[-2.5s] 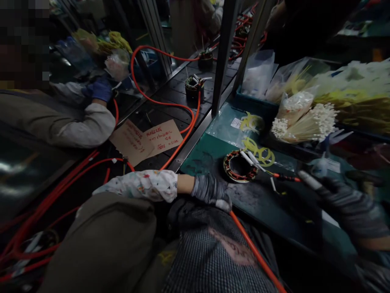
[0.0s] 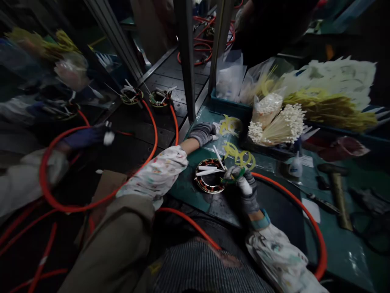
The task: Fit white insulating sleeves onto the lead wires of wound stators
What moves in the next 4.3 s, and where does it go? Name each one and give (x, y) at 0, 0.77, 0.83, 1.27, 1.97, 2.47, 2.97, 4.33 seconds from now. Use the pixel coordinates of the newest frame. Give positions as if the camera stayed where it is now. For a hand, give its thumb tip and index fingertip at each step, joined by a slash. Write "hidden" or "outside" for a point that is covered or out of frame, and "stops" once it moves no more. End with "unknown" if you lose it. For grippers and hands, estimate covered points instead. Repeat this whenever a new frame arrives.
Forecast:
curved green circuit board: (235, 176) (235, 177) (234, 176) (236, 179) (235, 178) (240, 180) (244, 173) (203, 179)
curved yellow insulating piece: hidden hidden hidden hidden (206, 148) (236, 183) (235, 174) hidden
left hand: (217, 136)/(214, 132) (226, 132)/(216, 127) (225, 130)/(217, 127) (221, 136)/(217, 133) (200, 155)/(199, 153) (225, 186)/(228, 189) (223, 177)/(224, 178) (214, 170)/(212, 160)
right hand: (236, 171)/(233, 176) (234, 175)/(232, 178) (236, 175)/(233, 177) (240, 174)/(236, 178) (238, 175)/(236, 178) (234, 176)/(232, 171) (238, 175)/(233, 168) (205, 184)/(204, 175)

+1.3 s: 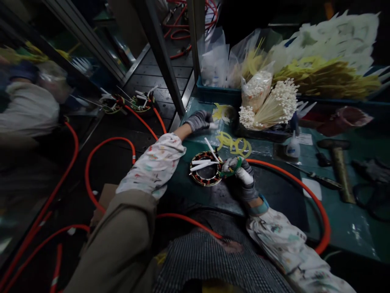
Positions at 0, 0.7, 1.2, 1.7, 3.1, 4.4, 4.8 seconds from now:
wound stator with orange cable: (206, 168) (206, 168) (206, 168) (206, 168) (204, 164) (213, 180) (218, 184)
curved green circuit board: (230, 169) (229, 168) (236, 169) (239, 161) (199, 174) hidden hidden
curved yellow insulating piece: hidden (200, 141) (231, 174) (228, 165) hidden hidden hidden
left hand: (214, 126)/(210, 124) (196, 149)/(194, 147) (218, 179)/(222, 180) (216, 170)/(216, 171) (210, 163)/(207, 153) (209, 194)/(207, 164) (213, 197)/(212, 165)
right hand: (233, 164)/(231, 168) (232, 166)/(231, 168) (229, 166)/(226, 162) (232, 165)/(228, 158) (201, 177)/(200, 169) (216, 190)/(220, 174) (214, 196)/(216, 184)

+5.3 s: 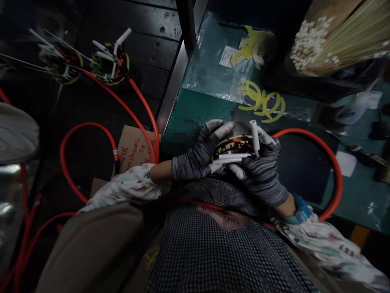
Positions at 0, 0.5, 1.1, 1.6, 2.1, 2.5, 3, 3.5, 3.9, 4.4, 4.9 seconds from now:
wound stator with orange cable: (236, 150) (251, 145) (252, 145) (232, 125) (232, 125) (229, 127) (231, 126) (229, 124) (231, 124) (232, 126) (228, 126)
white cable tie: hidden hidden hidden hidden hidden (304, 145) (240, 161) (228, 147) (237, 145) (250, 135) (252, 129)
left hand: (225, 164)/(235, 125) (239, 155)/(251, 119) (235, 154)/(251, 116) (222, 137)/(229, 135) (231, 148)/(238, 136) (231, 151)/(231, 141) (231, 151)/(230, 143) (233, 149)/(231, 144) (235, 149)/(233, 143) (233, 148)/(235, 141) (220, 146)/(225, 138)
right hand: (228, 163)/(235, 142) (247, 159)/(247, 152) (246, 155)/(247, 147) (253, 128)/(242, 125) (354, 62)/(361, 55) (377, 114)/(370, 110) (255, 175)/(241, 174) (232, 129)/(231, 127) (241, 133)/(239, 130) (233, 157)/(230, 156) unknown

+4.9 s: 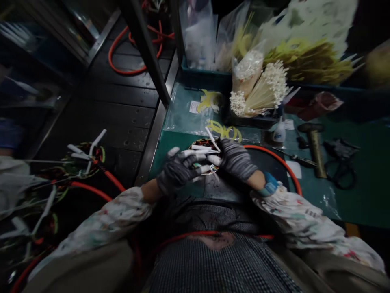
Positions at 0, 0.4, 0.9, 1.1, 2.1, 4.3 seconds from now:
wound stator with orange cable: (205, 156) (200, 165) (200, 159) stops
curved green circuit board: hidden (204, 174) (208, 165) (209, 164) (212, 162) (212, 161)
white cable tie: (223, 156) (223, 152) (223, 148) (222, 148) (228, 149) (227, 149)
white cable tie: hidden hidden hidden hidden (220, 181) (206, 181)
left hand: (202, 173)/(204, 166) (193, 182)/(191, 175) (203, 177)/(201, 172) (203, 178)/(199, 172) (207, 179)/(203, 172) (204, 180)/(204, 171)

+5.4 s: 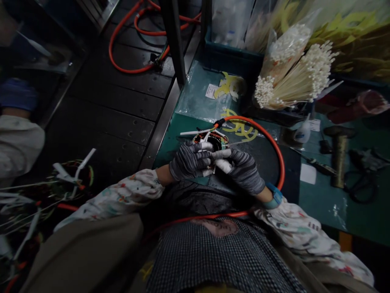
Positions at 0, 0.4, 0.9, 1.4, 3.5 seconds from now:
wound stator with orange cable: (211, 148) (210, 150) (208, 149) (211, 147) (236, 153)
curved green circuit board: hidden (221, 154) (218, 157) (221, 153) (233, 169)
white cable tie: (214, 165) (212, 166) (210, 167) (211, 163) (239, 189)
small white glue bottle: (303, 132) (303, 132) (318, 128) (254, 165) hidden
left hand: (211, 170)/(214, 165) (209, 167)/(211, 165) (192, 162)/(190, 145) (215, 141)/(213, 130) (250, 149)/(248, 141)
right hand: (216, 162)/(211, 159) (204, 177)/(203, 179) (288, 132)/(298, 125) (241, 176)/(241, 166) unknown

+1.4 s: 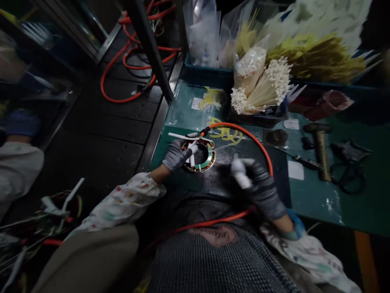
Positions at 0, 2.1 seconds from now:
wound stator with orange cable: (199, 154) (224, 158)
curved green circuit board: (208, 159) (223, 173)
white cable tie: (200, 169) (231, 193)
left hand: (201, 148)/(200, 139) (236, 152)/(234, 146)

